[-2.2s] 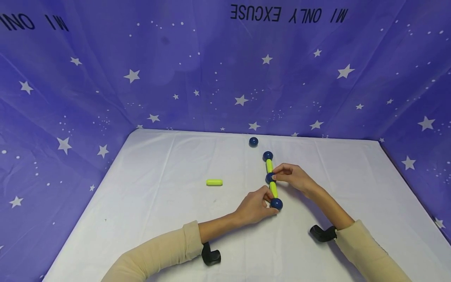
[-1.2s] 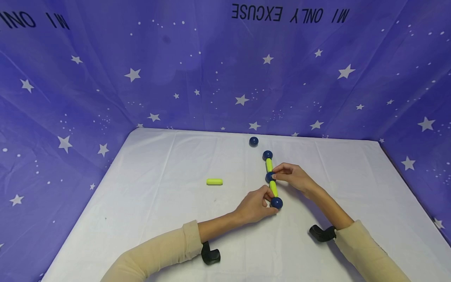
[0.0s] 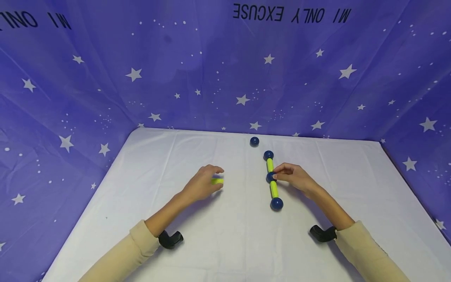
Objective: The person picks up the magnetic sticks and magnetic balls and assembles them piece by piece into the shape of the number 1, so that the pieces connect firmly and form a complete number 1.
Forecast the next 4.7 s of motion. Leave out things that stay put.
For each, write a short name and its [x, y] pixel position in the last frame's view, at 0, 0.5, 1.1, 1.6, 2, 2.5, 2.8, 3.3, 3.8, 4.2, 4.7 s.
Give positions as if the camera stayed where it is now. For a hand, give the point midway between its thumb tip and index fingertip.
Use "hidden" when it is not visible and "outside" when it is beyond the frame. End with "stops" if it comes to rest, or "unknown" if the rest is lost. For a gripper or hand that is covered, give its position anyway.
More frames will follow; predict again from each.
yellow-green magnetic stick: [216, 181] [215, 181] [224, 181] [243, 193] [256, 200] [266, 212] [271, 218] [278, 220] stops
left hand: [222, 179] [215, 182] [224, 186] [242, 197] [256, 202] [267, 214] [271, 221] [278, 224] stops

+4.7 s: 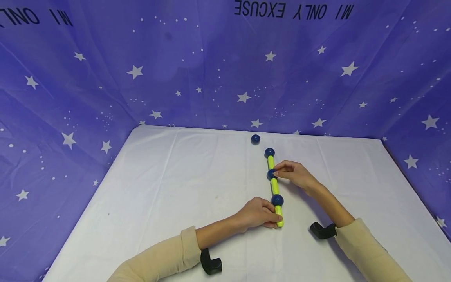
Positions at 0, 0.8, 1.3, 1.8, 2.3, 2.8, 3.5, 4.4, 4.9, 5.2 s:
left hand: [280, 219] [280, 219] [280, 219] [279, 220] [280, 220] [271, 207] [257, 162] [252, 142] [253, 137] [254, 137]

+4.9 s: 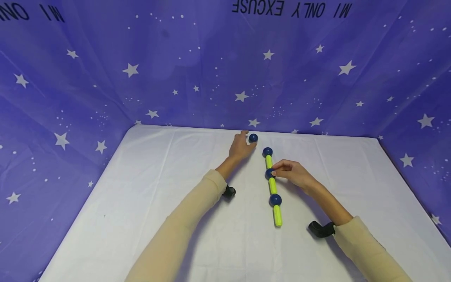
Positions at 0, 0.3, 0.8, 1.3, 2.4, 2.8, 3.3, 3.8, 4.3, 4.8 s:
dark blue magnetic ball: [253, 138] [253, 138] [253, 139] [251, 143] [255, 164] [254, 173] [257, 187] [255, 196] [257, 207] [260, 212]
left hand: [250, 136] [252, 136] [253, 138] [250, 143] [254, 165] [254, 175] [256, 190] [255, 199] [258, 210] [259, 216]

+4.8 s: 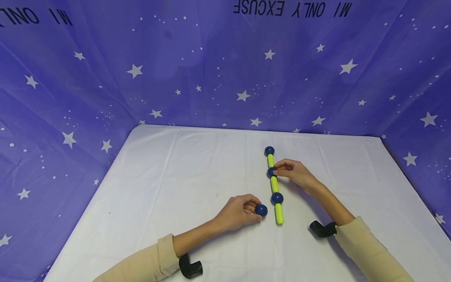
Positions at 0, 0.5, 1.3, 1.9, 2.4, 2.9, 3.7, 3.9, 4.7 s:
dark blue magnetic ball: [261, 210] [263, 215] [266, 219] [269, 222] [270, 224] [271, 224] [275, 230] [276, 231] [281, 233]
left hand: [261, 214] [262, 218] [266, 224] [269, 227] [270, 227] [271, 228] [276, 235] [276, 235] [280, 237]
right hand: [273, 171] [274, 169] [283, 180] [286, 199] [281, 206] [278, 212] stops

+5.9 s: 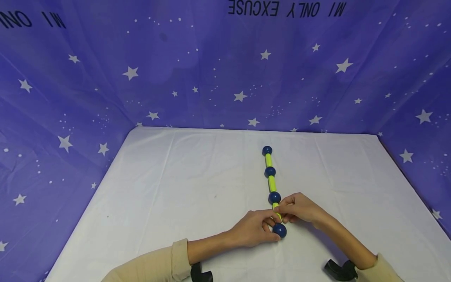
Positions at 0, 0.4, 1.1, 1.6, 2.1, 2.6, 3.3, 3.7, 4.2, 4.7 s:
yellow-green magnetic stick: [277, 212] [277, 212] [277, 212] [277, 212] [277, 212] [277, 212] [273, 212] [270, 211] [265, 210] [259, 209]
dark blue magnetic ball: [279, 230] [279, 229] [279, 230] [279, 229] [279, 229] [279, 229] [276, 230] [272, 229] [268, 228] [262, 226]
chain of blue magnetic balls and yellow-green sticks: [270, 172] [270, 171] [270, 171] [270, 172] [269, 171] [269, 172] [266, 172] [264, 171] [258, 170] [252, 169]
left hand: [279, 233] [279, 233] [279, 232] [279, 231] [279, 231] [279, 231] [276, 232] [272, 232] [268, 231] [262, 229]
right hand: [276, 214] [276, 214] [276, 213] [276, 213] [276, 213] [276, 212] [272, 211] [270, 211] [264, 210] [259, 209]

